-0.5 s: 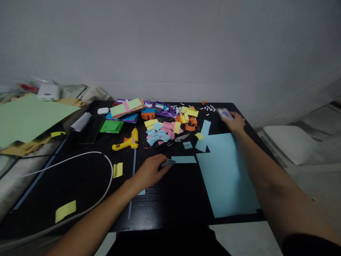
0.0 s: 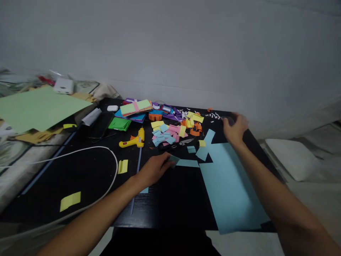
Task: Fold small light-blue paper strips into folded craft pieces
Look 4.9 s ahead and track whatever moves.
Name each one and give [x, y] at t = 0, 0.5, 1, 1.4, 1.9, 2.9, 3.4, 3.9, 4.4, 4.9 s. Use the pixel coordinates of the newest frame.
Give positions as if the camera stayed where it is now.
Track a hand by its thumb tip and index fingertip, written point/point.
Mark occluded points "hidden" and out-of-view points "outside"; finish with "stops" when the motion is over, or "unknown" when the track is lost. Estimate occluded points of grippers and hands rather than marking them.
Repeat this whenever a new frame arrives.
right hand: [223, 121]/[228, 116] [175, 160]/[175, 161] [180, 156]/[181, 158] [180, 156]/[181, 159] [180, 157]/[180, 160] [177, 164]/[175, 163] [175, 163]/[175, 163] [175, 163]/[176, 161] [177, 162]/[177, 159] [178, 161]/[178, 155]

